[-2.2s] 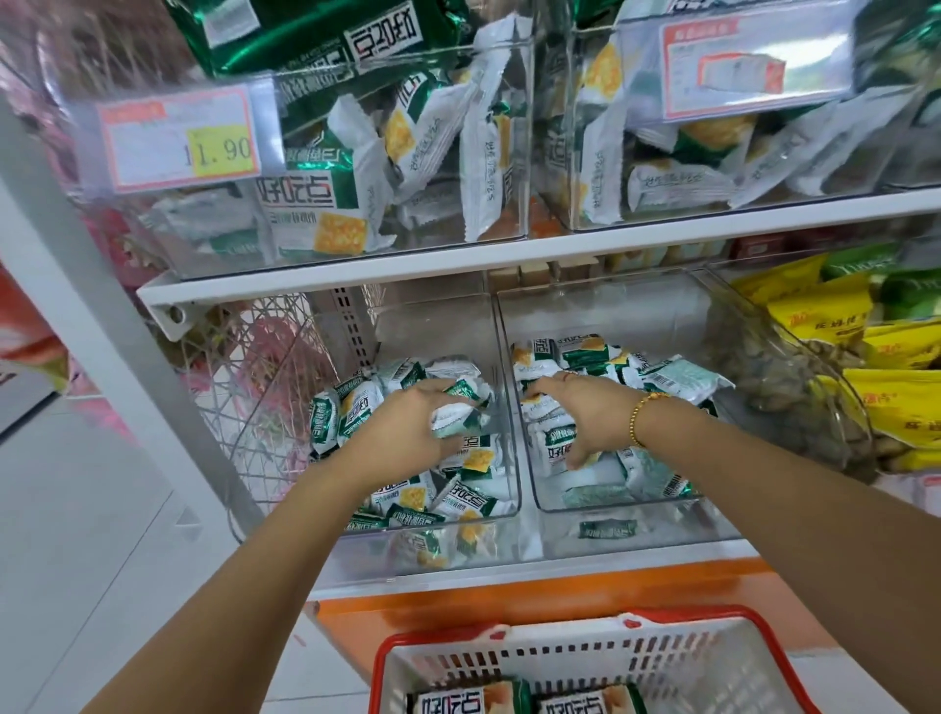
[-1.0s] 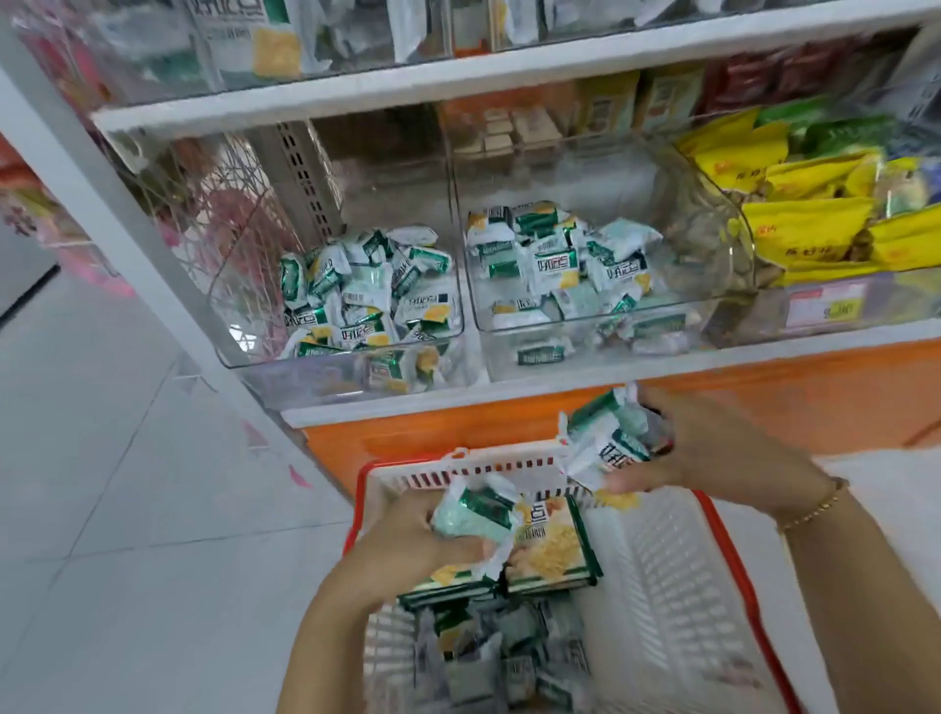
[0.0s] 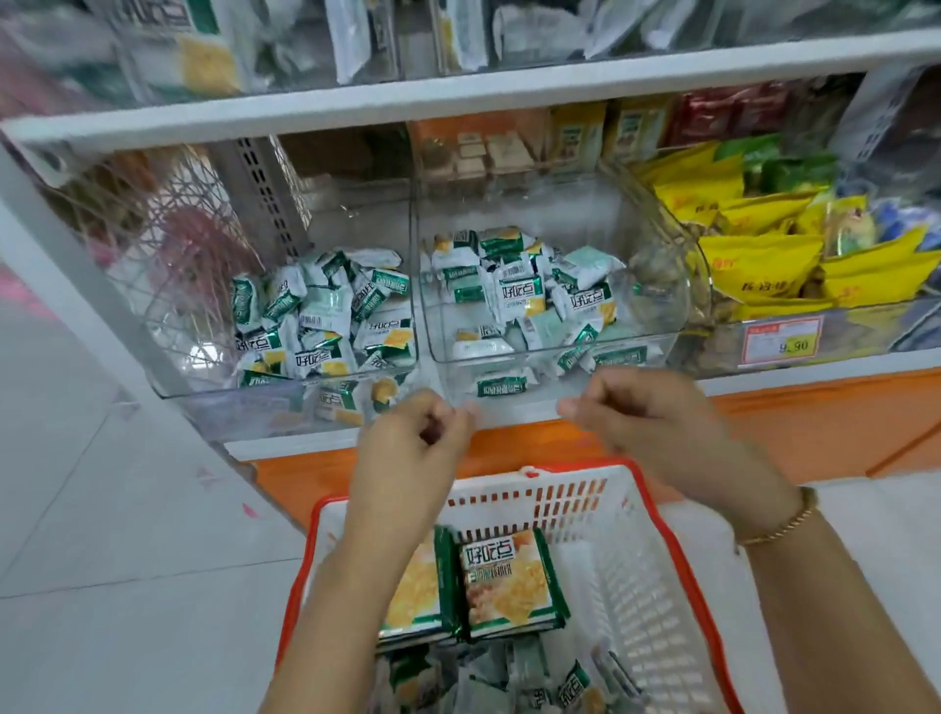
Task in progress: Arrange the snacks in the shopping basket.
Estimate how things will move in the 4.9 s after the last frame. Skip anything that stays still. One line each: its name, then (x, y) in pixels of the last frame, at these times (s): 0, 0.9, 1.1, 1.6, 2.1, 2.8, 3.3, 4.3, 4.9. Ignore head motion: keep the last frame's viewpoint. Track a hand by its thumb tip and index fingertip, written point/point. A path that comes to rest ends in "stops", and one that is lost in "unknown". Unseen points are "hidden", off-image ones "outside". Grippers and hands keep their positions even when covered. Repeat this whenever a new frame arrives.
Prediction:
handful of small green-white snack packets: (519, 293) (523, 294) (525, 291) (527, 300) (495, 464) outside hidden hidden hidden
handful of small green-white snack packets: (570, 342) (575, 324) (584, 302) (604, 257) (632, 512) (566, 700) outside hidden hidden
handful of small green-white snack packets: hidden hidden hidden hidden hidden hidden (470, 348) (469, 326) (470, 333)
left hand: (469, 402)/(453, 444) (541, 324)/(504, 312) (525, 305)/(496, 259) (527, 322)/(489, 273) (521, 503)/(483, 429) outside (384, 331)/(361, 379) (335, 327)/(337, 277) (319, 330)/(323, 292)
right hand: (553, 405)/(596, 434) (590, 360)/(553, 326) (596, 338)/(560, 300) (598, 302)/(575, 249) (620, 528)/(594, 472) outside/(578, 660) (506, 369)/(531, 372) (493, 367)/(449, 295) (503, 358)/(457, 326)

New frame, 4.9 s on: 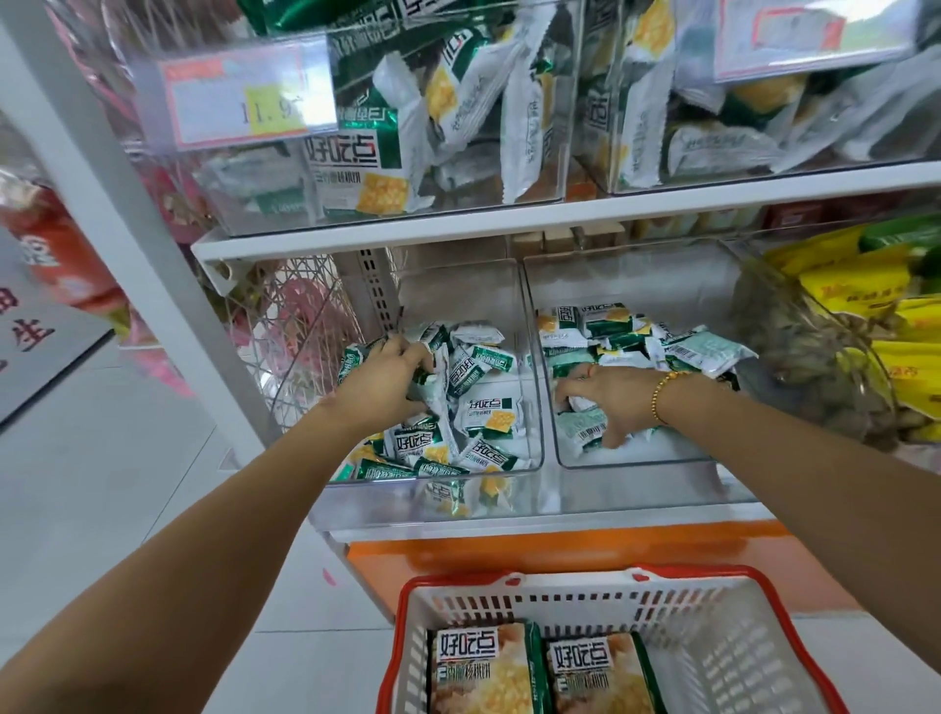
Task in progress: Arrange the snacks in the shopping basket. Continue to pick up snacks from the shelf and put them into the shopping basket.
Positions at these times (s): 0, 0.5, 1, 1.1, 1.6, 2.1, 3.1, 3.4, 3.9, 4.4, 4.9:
handful of small green-white snack packets: (426, 383) (412, 380) (647, 674) outside outside outside hidden hidden hidden hidden hidden
handful of small green-white snack packets: (582, 421) (589, 402) (781, 519) (773, 592) outside outside hidden hidden hidden hidden hidden
handful of small green-white snack packets: hidden hidden hidden hidden (618, 327) (618, 327) (618, 327) (637, 331) (634, 322) (641, 332) (655, 325)
handful of small green-white snack packets: hidden hidden hidden hidden (716, 403) (716, 403) (711, 392) (712, 390) (701, 374) (692, 421) (659, 443)
left hand: (422, 408)/(428, 369) (393, 391)/(402, 356) (586, 600)/(600, 541) (628, 706)/(641, 640) outside (634, 576)/(629, 602) (613, 341)/(609, 309) (616, 342)/(609, 300) (625, 350)/(605, 304) (632, 360)/(624, 316) (646, 351)/(627, 318)
right hand: (613, 447)/(560, 407) (593, 440)/(566, 383) (721, 562)/(694, 447) (736, 642)/(709, 530) outside (704, 594)/(743, 626) (740, 390)/(685, 358) (762, 398)/(697, 376) (684, 369)/(720, 385) (670, 415)/(726, 404) (643, 446)/(664, 437)

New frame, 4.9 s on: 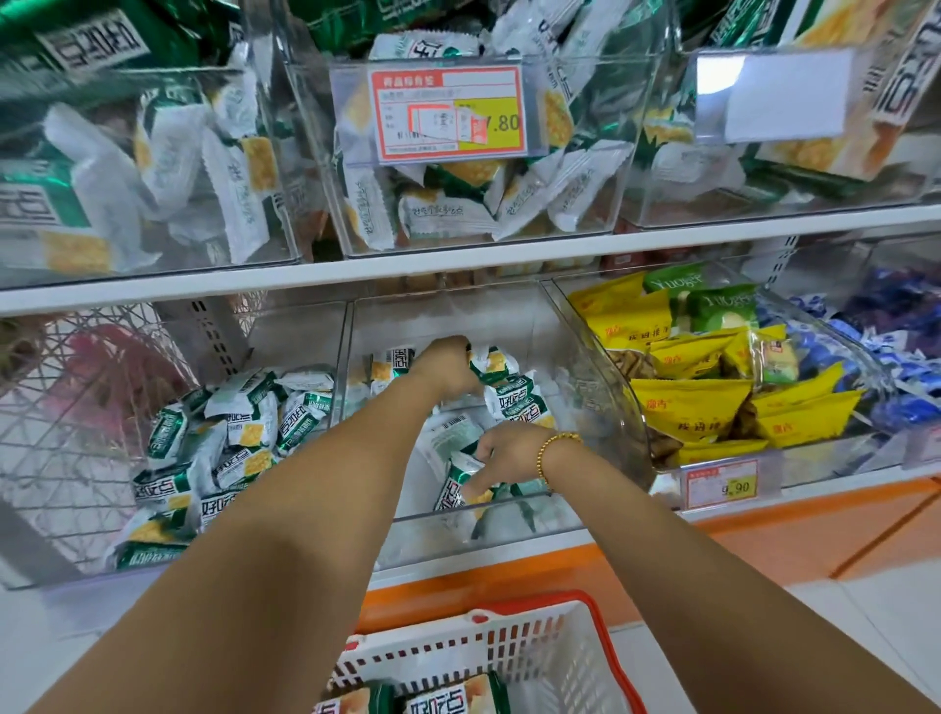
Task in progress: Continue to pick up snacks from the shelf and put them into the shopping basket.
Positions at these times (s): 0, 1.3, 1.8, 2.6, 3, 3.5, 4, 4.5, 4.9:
handful of small green-white snack packets: (479, 365) outside outside hidden hidden hidden hidden hidden hidden
handful of small green-white snack packets: (468, 486) outside outside stops
left hand: (479, 389)/(464, 357) outside outside outside outside outside unknown
right hand: (457, 489)/(487, 475) outside outside (494, 10)/outside outside outside unknown

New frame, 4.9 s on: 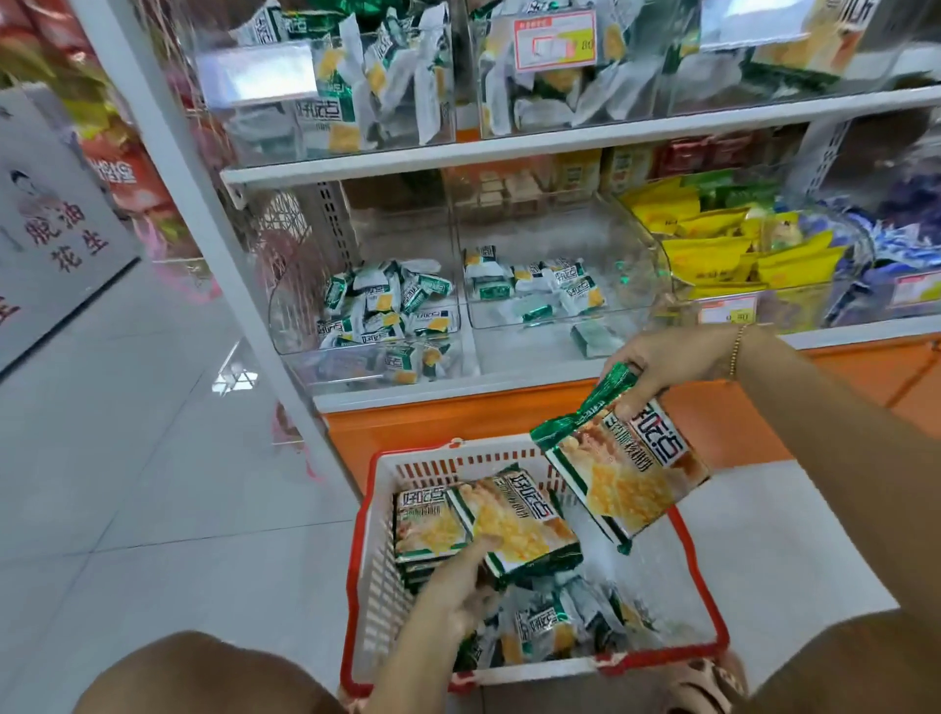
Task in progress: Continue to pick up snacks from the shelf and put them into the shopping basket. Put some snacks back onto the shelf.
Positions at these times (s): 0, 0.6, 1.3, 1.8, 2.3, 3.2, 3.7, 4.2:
large green cracker pack: (495, 466) (527, 517) (547, 524) (520, 520) hidden hidden hidden hidden
large green cracker pack: (578, 422) (536, 489) (548, 505) (519, 510) (518, 499) hidden hidden hidden

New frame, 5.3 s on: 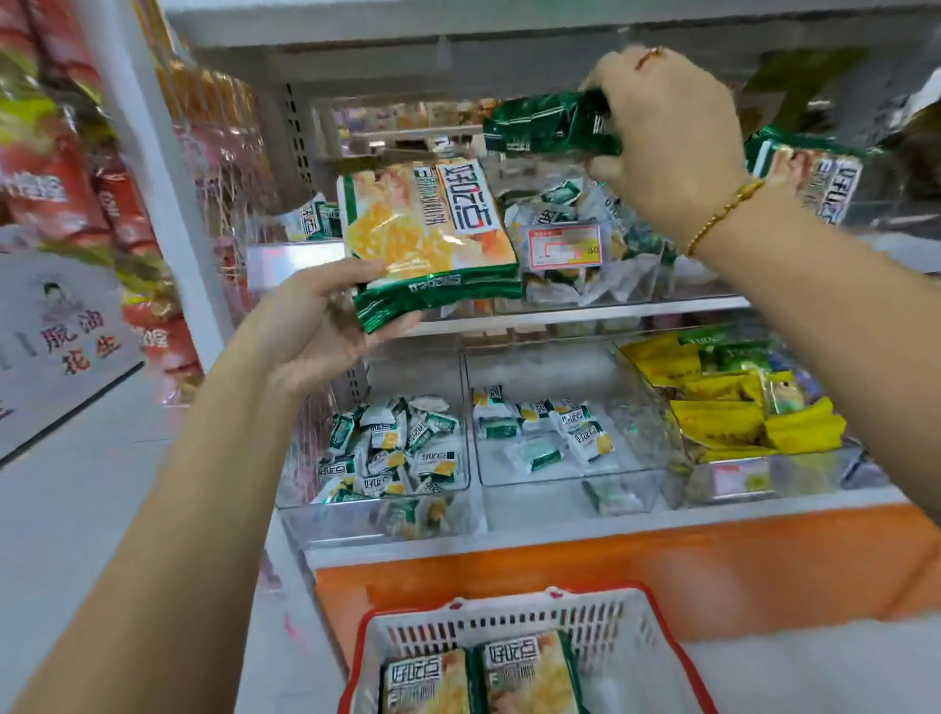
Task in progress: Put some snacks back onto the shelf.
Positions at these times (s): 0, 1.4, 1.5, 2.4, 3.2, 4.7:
large green cracker pack: (428, 238) outside outside (416, 702) hidden hidden
large green cracker pack: (551, 125) (530, 704) (499, 685) (412, 677) stops
large green cracker pack: (806, 180) (806, 180) (806, 180) (806, 180) (806, 180) (760, 90)
left hand: (386, 271)/(385, 279) outside outside outside (492, 351)/(476, 377) (739, 83)/(724, 98)
right hand: (594, 148)/(606, 75) (541, 660)/(537, 635) (540, 650)/(562, 606) (415, 657)/(452, 658) (606, 325)/(630, 355) (820, 0)/(800, 36)

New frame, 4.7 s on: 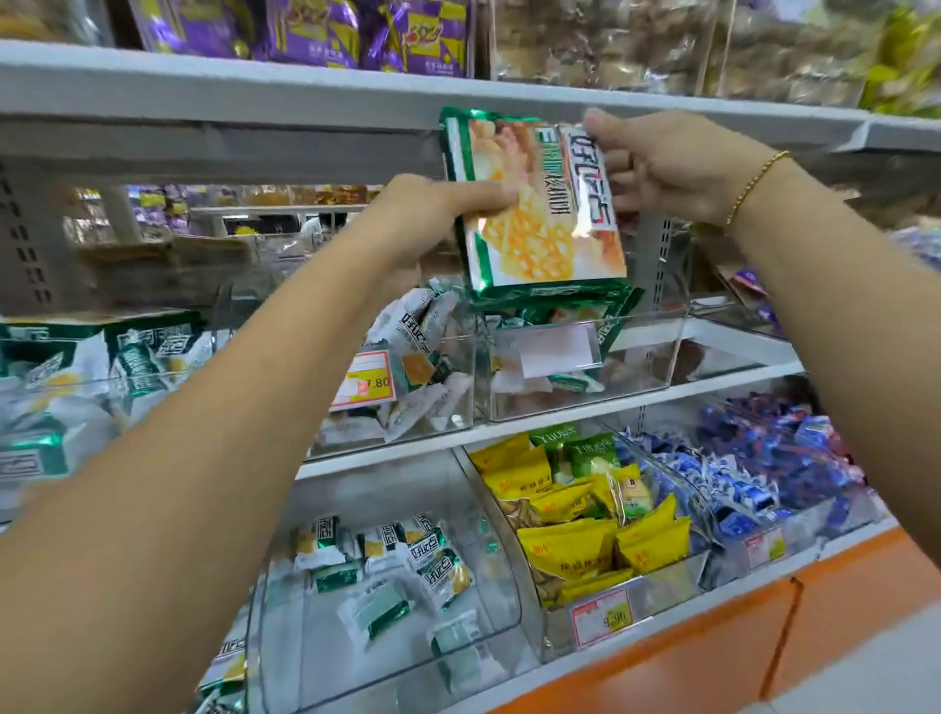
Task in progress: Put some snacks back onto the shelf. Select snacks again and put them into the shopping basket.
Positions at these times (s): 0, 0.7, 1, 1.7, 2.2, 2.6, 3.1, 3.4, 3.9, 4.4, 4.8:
large green cracker pack: (535, 209) (432, 301) (463, 353) outside outside outside outside outside hidden hidden hidden
large green cracker pack: hidden (577, 294) (611, 253) outside outside outside outside outside outside outside hidden
left hand: (514, 201)/(504, 214) (399, 271)/(404, 283) (418, 315)/(429, 329) outside outside outside outside outside outside outside (18, 379)/(24, 292)
right hand: (580, 126)/(571, 157) (580, 302)/(611, 291) (609, 191)/(643, 182) (634, 667)/(647, 676) outside outside outside outside outside (28, 329)/(108, 278) (77, 425)/(175, 337)

